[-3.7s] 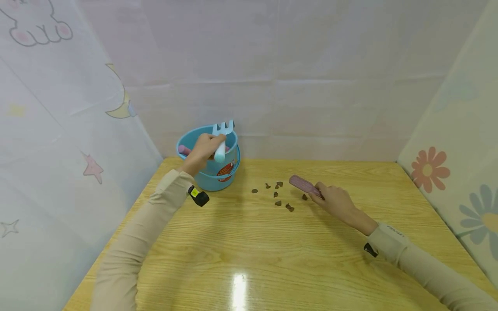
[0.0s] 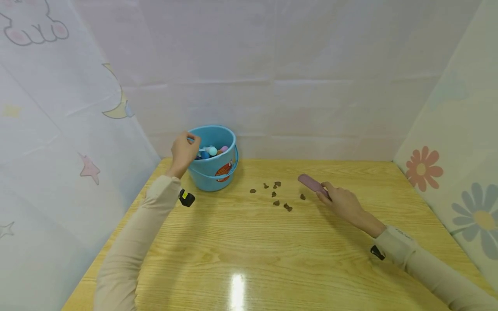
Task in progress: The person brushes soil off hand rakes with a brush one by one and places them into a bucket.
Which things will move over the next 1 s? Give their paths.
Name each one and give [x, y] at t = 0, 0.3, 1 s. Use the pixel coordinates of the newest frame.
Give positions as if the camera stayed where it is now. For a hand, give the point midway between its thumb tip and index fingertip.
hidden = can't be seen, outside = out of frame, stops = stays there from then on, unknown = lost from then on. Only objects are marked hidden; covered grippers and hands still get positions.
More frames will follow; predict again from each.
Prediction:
purple brush: hidden [318, 185] [328, 184]

